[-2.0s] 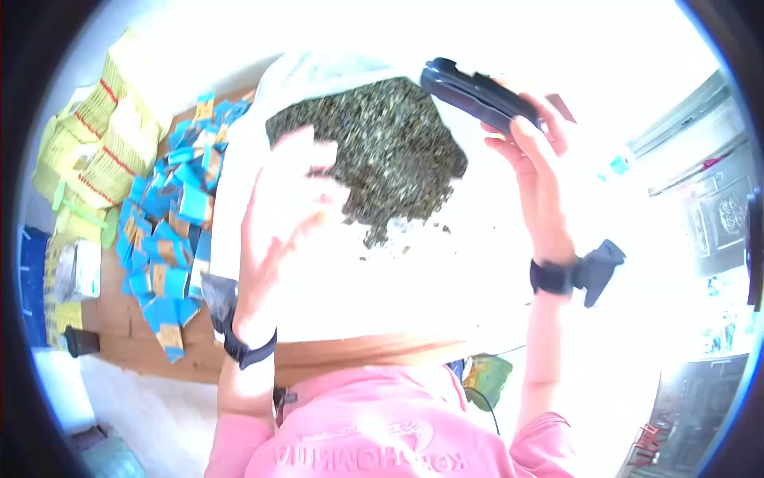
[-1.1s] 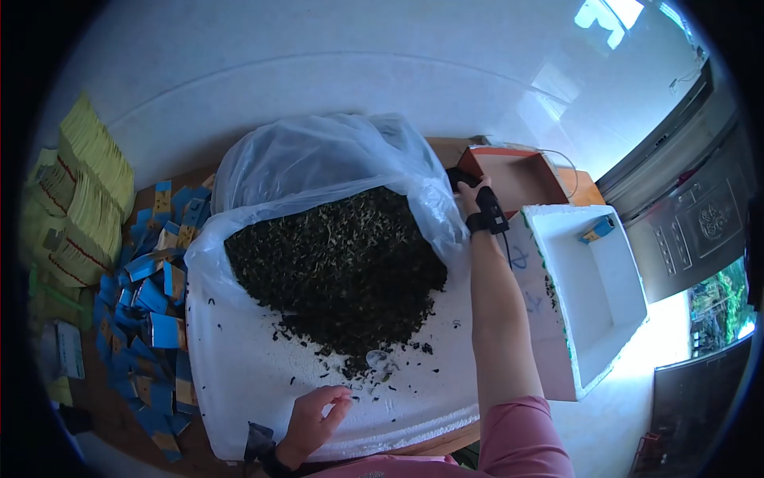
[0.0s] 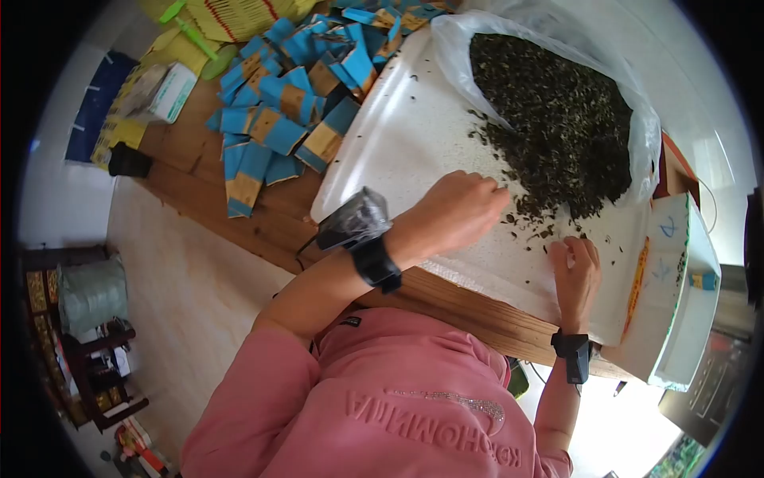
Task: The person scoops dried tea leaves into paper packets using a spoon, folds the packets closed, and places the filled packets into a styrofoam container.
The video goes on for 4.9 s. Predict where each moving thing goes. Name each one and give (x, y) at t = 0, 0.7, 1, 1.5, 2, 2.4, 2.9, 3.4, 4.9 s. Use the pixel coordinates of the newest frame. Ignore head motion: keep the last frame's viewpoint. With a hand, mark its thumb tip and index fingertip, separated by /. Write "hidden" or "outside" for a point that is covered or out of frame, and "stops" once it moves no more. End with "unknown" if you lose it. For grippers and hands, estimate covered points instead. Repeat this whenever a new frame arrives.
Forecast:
left hand: (489, 216)/(485, 209) (487, 197)/(487, 193) (494, 194)/(489, 195) (497, 222)/(493, 218) (495, 213)/(489, 205) (500, 215)/(493, 202) (508, 203)/(499, 189) (488, 196)/(489, 193) (539, 260)/(556, 251)
right hand: (563, 247)/(567, 244) (566, 236)/(566, 232) (559, 233)/(560, 223) (412, 256)/(362, 195) (398, 249)/(347, 204) (402, 252)/(347, 217) (418, 248)/(367, 181) (543, 240)/(542, 222) (565, 227)/(563, 220)

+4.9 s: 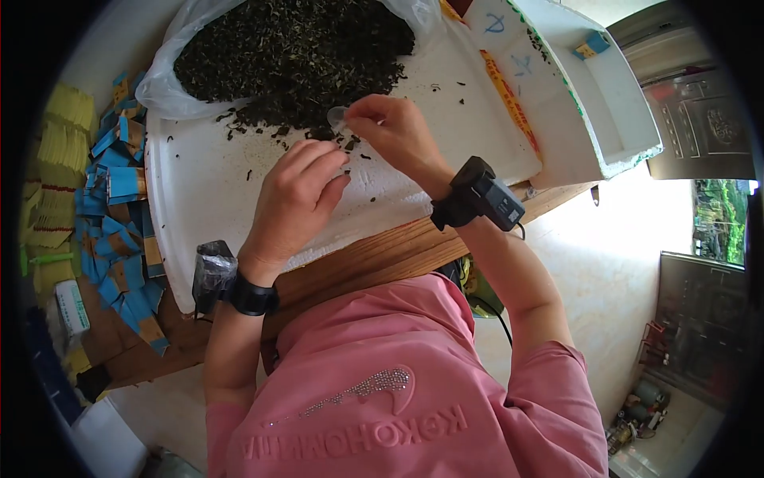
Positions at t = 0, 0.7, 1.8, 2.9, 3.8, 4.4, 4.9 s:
clear plastic spoon: (339, 119) hidden (347, 112) (354, 116) (365, 98) (362, 116) (258, 164)
blue and tan paper packet: hidden hidden hidden hidden hidden (116, 289) (169, 221)
left hand: (341, 180)/(344, 159) (406, 239)/(424, 200) (285, 212)/(277, 169) (267, 215)/(259, 192) (129, 275)/(114, 270) (134, 285)/(121, 255) (178, 243)/(152, 197)
right hand: (352, 124)/(349, 120) (318, 144)/(325, 140) (362, 140)/(358, 118) (388, 124)/(387, 120) (404, 105)/(401, 102) (395, 123)/(393, 121) (316, 172)/(300, 166)

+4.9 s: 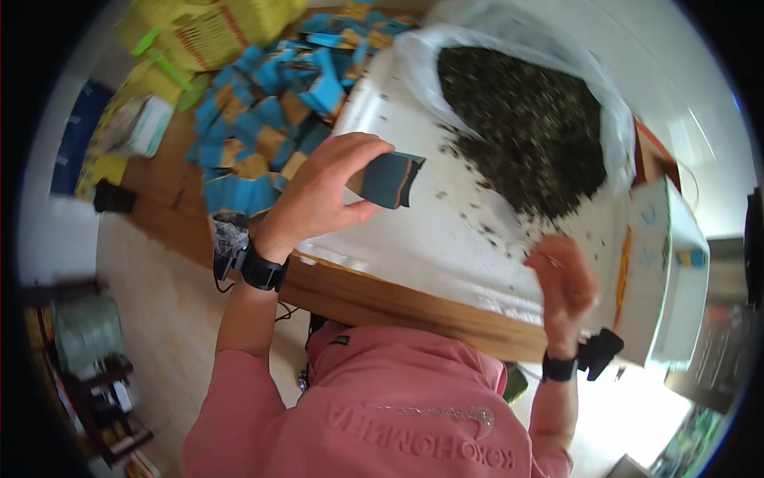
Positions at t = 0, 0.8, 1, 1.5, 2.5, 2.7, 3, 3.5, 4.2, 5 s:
clear plastic spoon: (510, 223) (511, 242) (514, 237) (524, 243) (519, 244) (520, 250) (522, 245) (535, 221) (548, 194) (537, 183)
blue and tan paper packet: (382, 179) (465, 221) (466, 219) (469, 220) (489, 238) (487, 242) (485, 232) (498, 188) (493, 184) (494, 192)
left hand: (368, 201)/(390, 148) (453, 228)/(484, 199) (457, 230)/(484, 200) (453, 235)/(489, 198) (480, 257)/(506, 224) (478, 259)/(505, 227) (474, 249)/(503, 214) (495, 207)/(506, 164) (491, 204)/(500, 162) (493, 221)/(509, 176)
right hand: (535, 261)/(537, 253) (540, 270)/(535, 261) (543, 264)/(540, 257) (550, 268)/(552, 265) (532, 262)/(528, 254) (533, 265)/(529, 258) (534, 271)/(536, 259) (596, 233)/(595, 233) (570, 208)/(570, 202) (563, 211)/(560, 197)

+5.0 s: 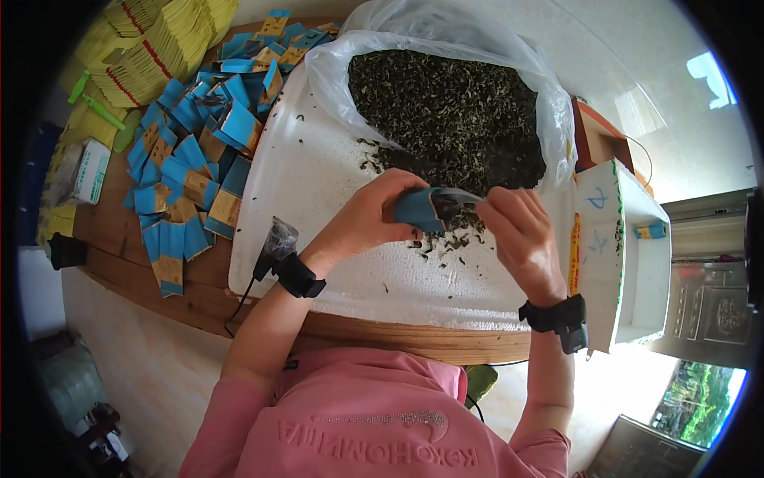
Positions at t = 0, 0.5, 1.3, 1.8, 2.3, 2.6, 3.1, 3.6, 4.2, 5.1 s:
clear plastic spoon: (458, 196) (500, 194) (484, 190) (450, 206) (446, 194) (518, 165) (482, 171) (470, 182) (452, 182) (498, 167)
blue and tan paper packet: (414, 209) (414, 208) (415, 200) (420, 212) (414, 202) (412, 198) stops
left hand: (417, 240)/(429, 190) (413, 235)/(426, 189) (418, 232)/(412, 174) (422, 240)/(427, 193) (416, 227)/(408, 181) (418, 223)/(406, 176) stops
right hand: (491, 221)/(485, 209) (528, 224)/(528, 215) (506, 205)/(504, 197) (480, 236)/(468, 225) (483, 222)/(467, 205) (545, 179)/(541, 170) (507, 166)/(498, 162) (509, 187)/(499, 183) (486, 203)/(479, 188) (520, 165)/(510, 161)

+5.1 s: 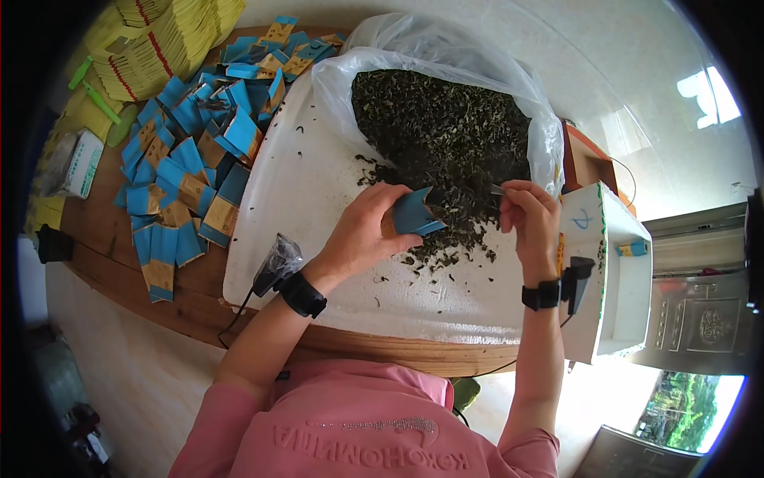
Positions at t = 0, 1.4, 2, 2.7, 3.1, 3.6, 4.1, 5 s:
clear plastic spoon: (492, 190) (443, 212) (479, 216) (477, 228) (453, 234) (455, 219) (474, 211) (486, 204)
blue and tan paper packet: (412, 214) (410, 218) (415, 227) (412, 221) (414, 233) (414, 227) stops
left hand: (416, 242)/(407, 194) (410, 245)/(410, 196) (415, 250)/(417, 204) (414, 247)/(414, 199) (416, 254)/(420, 208) stops
right hand: (513, 189)/(503, 185) (473, 229)/(464, 220) (515, 248)/(514, 234) (513, 267)/(513, 254) (491, 270)/(487, 252) (497, 252)/(488, 233) (496, 218)/(488, 215) (510, 208)/(502, 206)

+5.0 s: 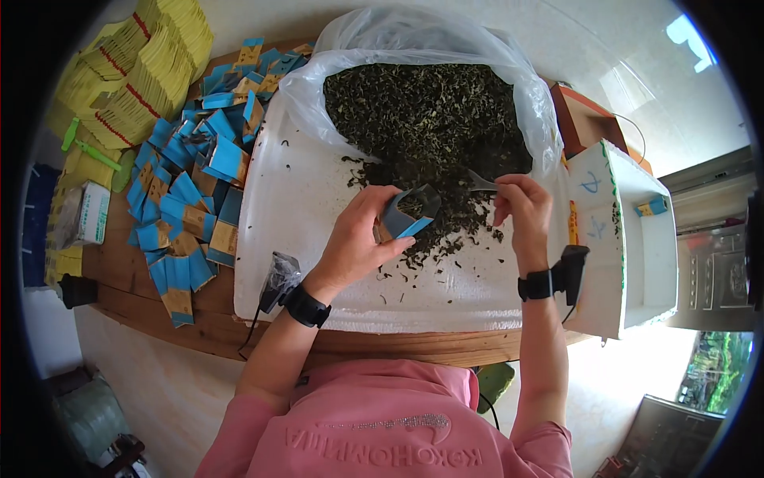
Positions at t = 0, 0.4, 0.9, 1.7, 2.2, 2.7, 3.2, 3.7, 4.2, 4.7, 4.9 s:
clear plastic spoon: (480, 183) (443, 201) (435, 187) (462, 230) stops
blue and tan paper packet: (406, 215) (401, 216) (398, 213) (413, 220) (482, 245) (619, 240) (672, 236) (653, 217) stops
left hand: (408, 240)/(400, 197) (407, 242)/(398, 194) (404, 238)/(391, 190) (423, 251)/(414, 209) (489, 270)/(487, 227) (510, 275)/(499, 214) (438, 244)/(440, 223) (419, 226)/(415, 211) stops
right hand: (504, 183)/(496, 182) (479, 204)/(472, 197) (476, 221)/(465, 207) (506, 226)/(511, 211) (541, 250)/(545, 230) (647, 257)/(651, 246) (683, 237)/(683, 235) (664, 218)/(662, 219) (663, 223)/(662, 218) (664, 225)/(666, 218) (666, 222)/(668, 219)

